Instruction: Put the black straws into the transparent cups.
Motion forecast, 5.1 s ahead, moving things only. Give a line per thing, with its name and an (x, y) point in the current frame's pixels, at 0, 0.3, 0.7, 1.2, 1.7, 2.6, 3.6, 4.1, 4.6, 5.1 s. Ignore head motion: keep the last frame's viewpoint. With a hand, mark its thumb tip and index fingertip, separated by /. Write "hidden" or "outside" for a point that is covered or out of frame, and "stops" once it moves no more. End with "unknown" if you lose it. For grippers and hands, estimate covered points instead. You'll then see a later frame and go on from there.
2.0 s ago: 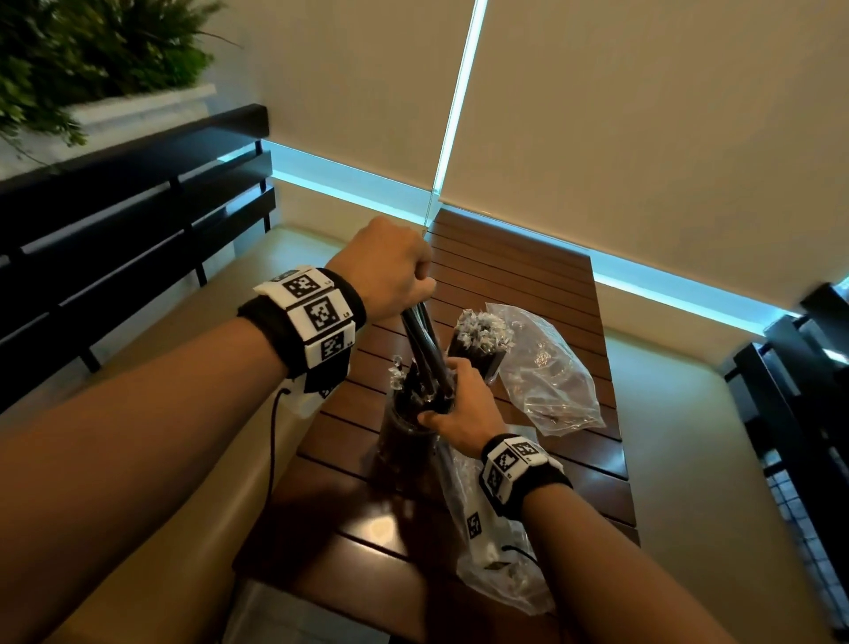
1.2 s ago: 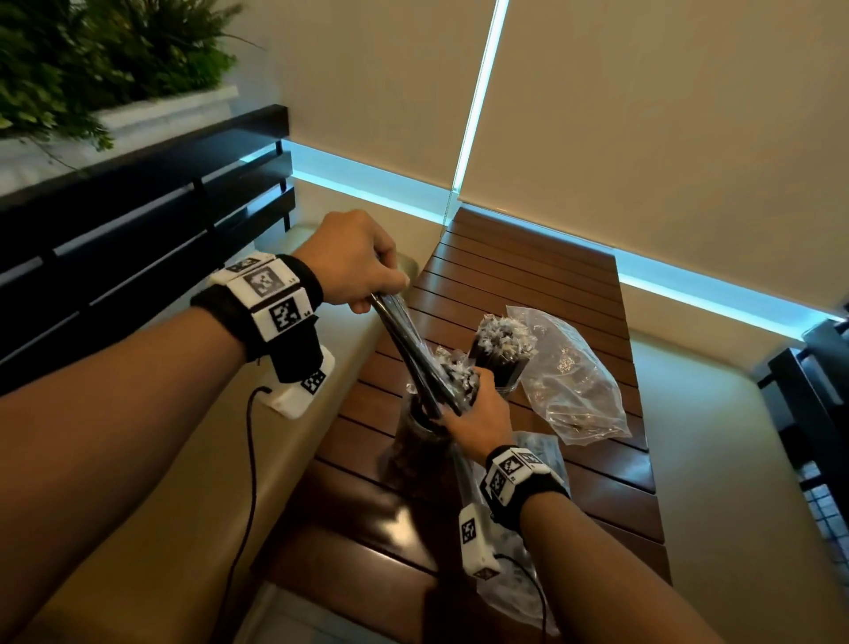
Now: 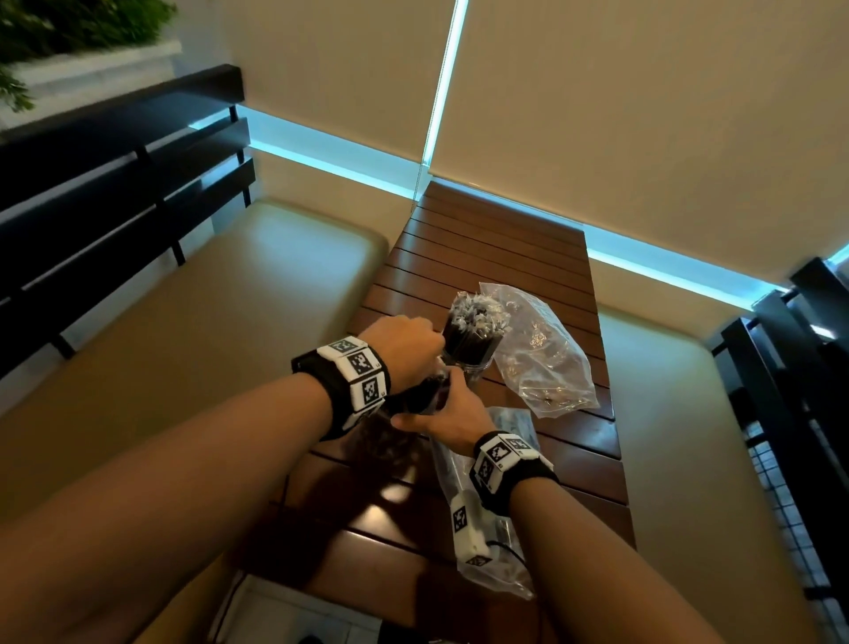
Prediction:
bunch of wrapped black straws: hidden hidden hidden hidden hidden hidden (495, 468) (518, 380) (451, 369) (442, 342)
clear plastic bag of black straws: (486, 505) (486, 505) (486, 505) (502, 507) (532, 478) (504, 476) (494, 487) (490, 495) (510, 490) (510, 490)
left hand: (445, 353)/(427, 346) (458, 355)/(440, 322) (467, 369)/(449, 327) (502, 432)/(492, 403) (521, 453)/(508, 453) (482, 468)/(482, 458) (452, 443)/(451, 463) (447, 476)/(447, 484) (402, 314)/(415, 302) (459, 318)/(470, 317)
right hand: (396, 419)/(433, 376) (410, 438)/(445, 389) (474, 459)/(485, 443) (516, 561)/(485, 467) (527, 460)/(546, 468) (463, 478)/(466, 464) (516, 503)/(511, 475) (534, 430)/(535, 413) (446, 422)/(449, 405) (410, 387)/(413, 394)

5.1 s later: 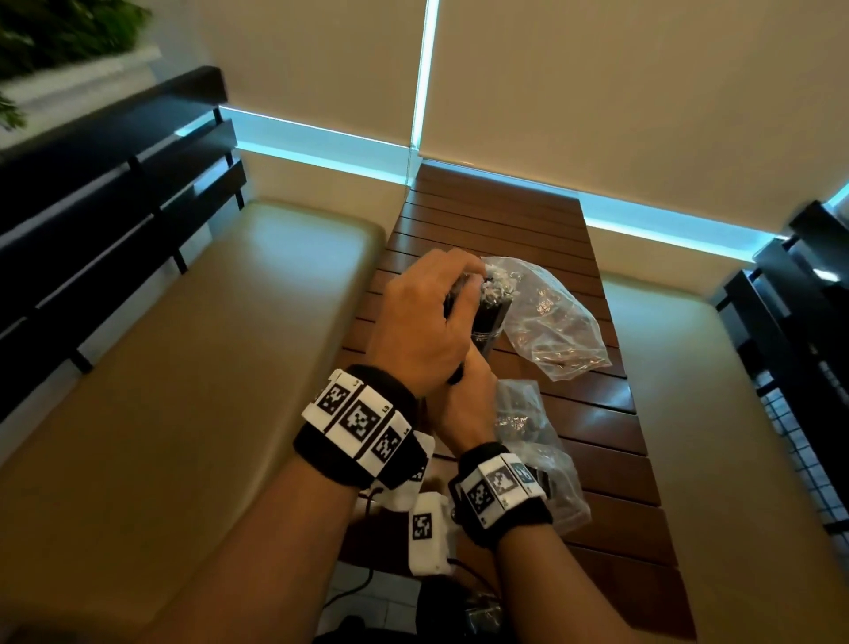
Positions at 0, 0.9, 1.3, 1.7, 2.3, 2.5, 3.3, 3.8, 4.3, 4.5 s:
bunch of wrapped black straws: (456, 303) (445, 275) (414, 310) (399, 310) (401, 315) (413, 313) (414, 270) hidden hidden hidden
left hand: (473, 274)/(483, 272) (500, 270)/(455, 281) (455, 206)/(410, 229) (425, 202)/(386, 233) (423, 200)/(388, 235) (436, 208)/(402, 241) (438, 253)/(414, 271) (448, 310)/(424, 285) (471, 314)/(454, 312) (443, 275)/(440, 274)
right hand: (429, 352)/(433, 359) (405, 324)/(404, 340) (403, 367)/(465, 327) (396, 373)/(433, 352) (414, 363)/(436, 372) (419, 363)/(440, 375) (406, 360)/(425, 373) (421, 370)/(429, 376) (427, 371)/(434, 377) (417, 367)/(428, 370)

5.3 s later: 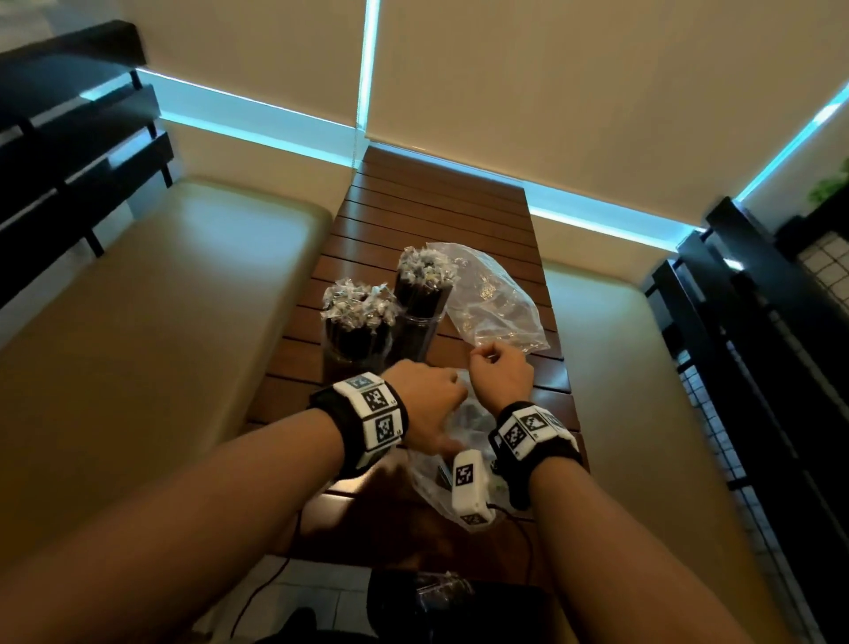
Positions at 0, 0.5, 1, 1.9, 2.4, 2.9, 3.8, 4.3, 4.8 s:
bunch of wrapped black straws: hidden hidden hidden (467, 415) (453, 295) (389, 317) (343, 263) (296, 243) (283, 237)
clear plastic bag of black straws: (454, 441) (466, 431) (469, 431) (448, 430) (450, 432) (473, 419) stops
left hand: (470, 446)/(446, 406) (455, 395)/(455, 389) (447, 403)/(458, 389) (416, 399)/(406, 418) (450, 430)/(411, 416) (424, 237)/(367, 204) (396, 267)/(366, 277) (347, 227)/(316, 239) (329, 221)/(304, 233)
right hand: (478, 357)/(469, 359) (475, 431)/(465, 443) (428, 449)/(444, 417) (492, 427)/(501, 420) (464, 353)/(478, 365) (375, 366)/(385, 359) (340, 360)/(352, 369) (317, 360)/(385, 301) (321, 338)/(366, 309)

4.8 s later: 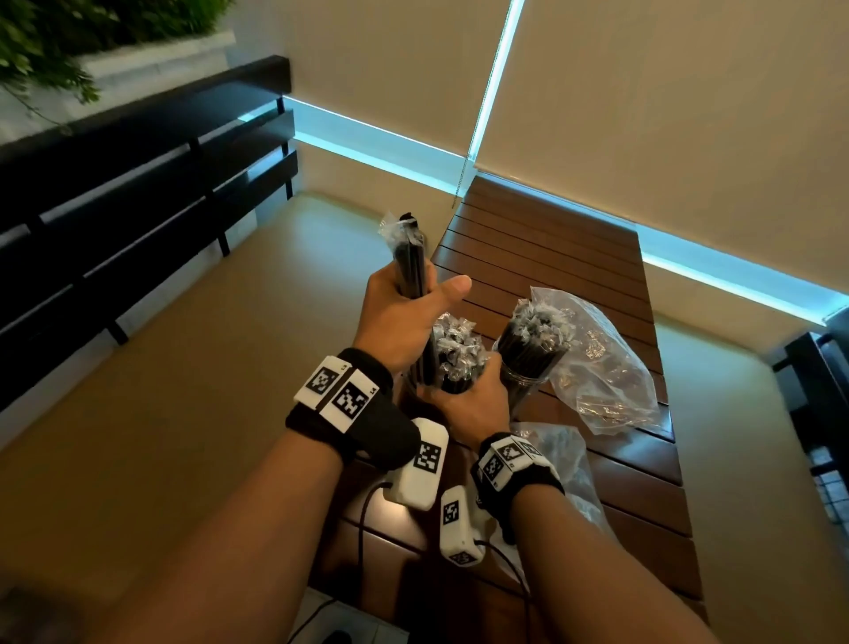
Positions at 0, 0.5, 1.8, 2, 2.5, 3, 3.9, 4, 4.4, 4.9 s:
bunch of wrapped black straws: (415, 289) (412, 300) (450, 361) (455, 365) hidden hidden hidden hidden hidden hidden
clear plastic bag of black straws: (561, 478) (561, 478) (561, 478) (561, 478) (561, 478) (561, 478) (538, 506) (535, 511) (567, 498) (551, 505)
left hand: (463, 278)/(437, 288) (459, 282)/(435, 298) (483, 360)/(457, 380) (486, 368)/(464, 378) (495, 349)/(509, 328) (510, 418)/(483, 338) (571, 542)/(563, 500) (550, 504)/(551, 491) (562, 479)/(568, 469) (542, 470)/(552, 470)
right hand: (423, 385)/(471, 361) (430, 401)/(463, 375) (443, 414)/(473, 409) (444, 415)/(474, 410) (437, 413)/(465, 411) (451, 431)/(475, 403) (604, 498)/(604, 505) (581, 506)/(582, 523) (546, 491)/(537, 486) (544, 516)/(540, 515)

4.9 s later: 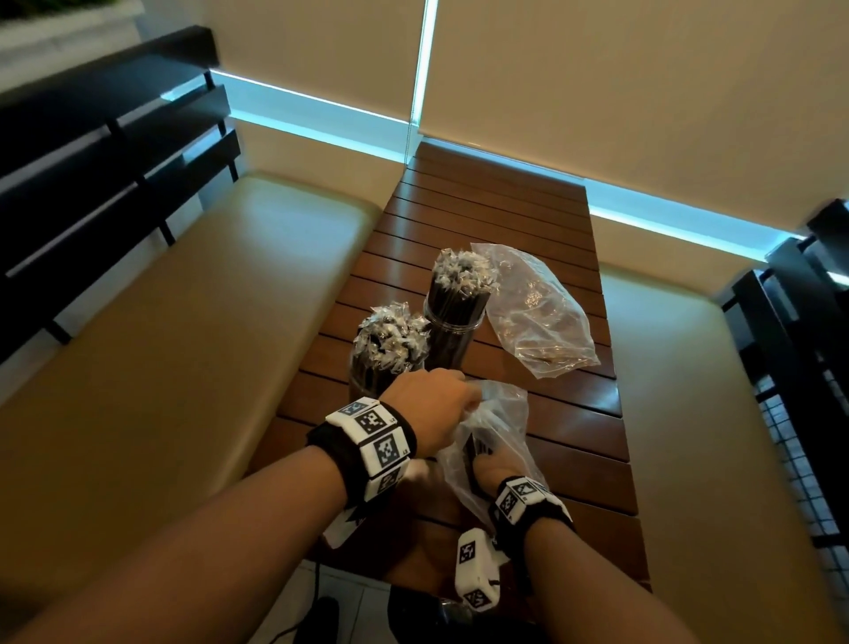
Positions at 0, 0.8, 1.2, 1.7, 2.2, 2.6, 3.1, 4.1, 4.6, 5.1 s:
bunch of wrapped black straws: hidden (531, 417) (527, 283) (382, 291) (269, 255) (308, 243) (311, 257) (315, 260) (324, 254) (350, 283)
clear plastic bag of black straws: (491, 445) (516, 431) (499, 471) (486, 432) stops
left hand: (464, 406)/(474, 405) (454, 389)/(452, 395) (484, 435)/(461, 417) (420, 238)/(414, 264) (294, 174)/(269, 203) (355, 212)/(330, 245) (356, 231)/(333, 259) (360, 241)/(341, 264) (363, 234)/(348, 259) (388, 271)/(365, 297)
right hand: (483, 455)/(482, 455) (573, 432)/(581, 410) (529, 343)/(556, 356) (396, 358)/(411, 375) (352, 390)/(435, 309) (350, 374)/(412, 326) (362, 365)/(412, 331) (348, 370)/(408, 322) (364, 364)/(405, 328) (358, 370)/(405, 325)

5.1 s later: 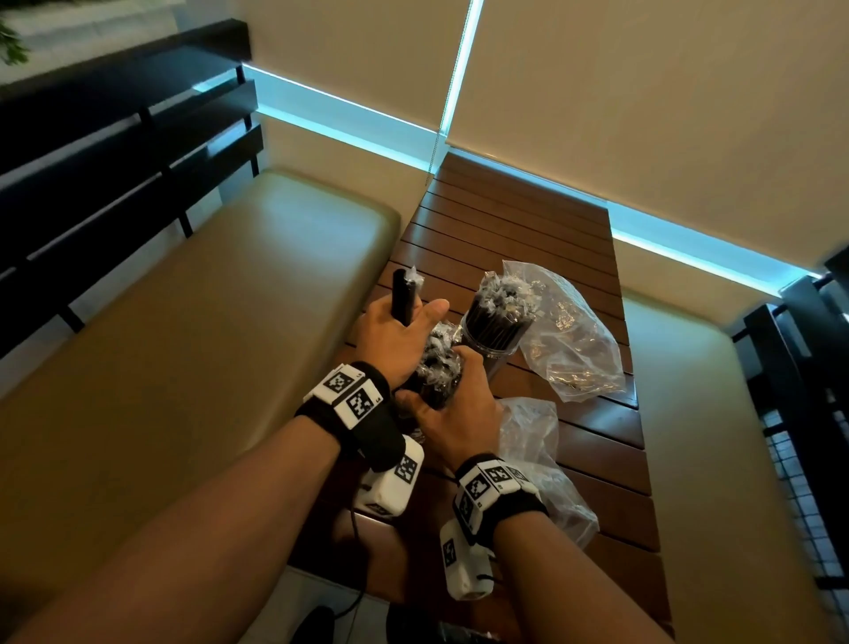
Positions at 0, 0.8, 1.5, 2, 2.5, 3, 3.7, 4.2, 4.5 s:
clear plastic bag of black straws: (537, 465) (537, 465) (537, 465) (537, 465) (537, 465) (537, 465) (537, 465) (527, 488) (531, 474)
left hand: (442, 296)/(418, 321) (468, 284)/(461, 277) (436, 328)/(436, 316) (433, 332)/(411, 291) (428, 329)/(417, 339) (416, 334)/(412, 356) (495, 296)/(468, 273) (503, 472)/(511, 456) (507, 454)/(527, 448)
right hand: (400, 393)/(450, 349) (391, 381)/(450, 343) (391, 388)/(444, 343) (398, 395)/(446, 344) (403, 408)/(421, 349) (403, 399)/(426, 344) (549, 397)/(547, 415) (531, 506)/(521, 516) (494, 495)/(502, 491)

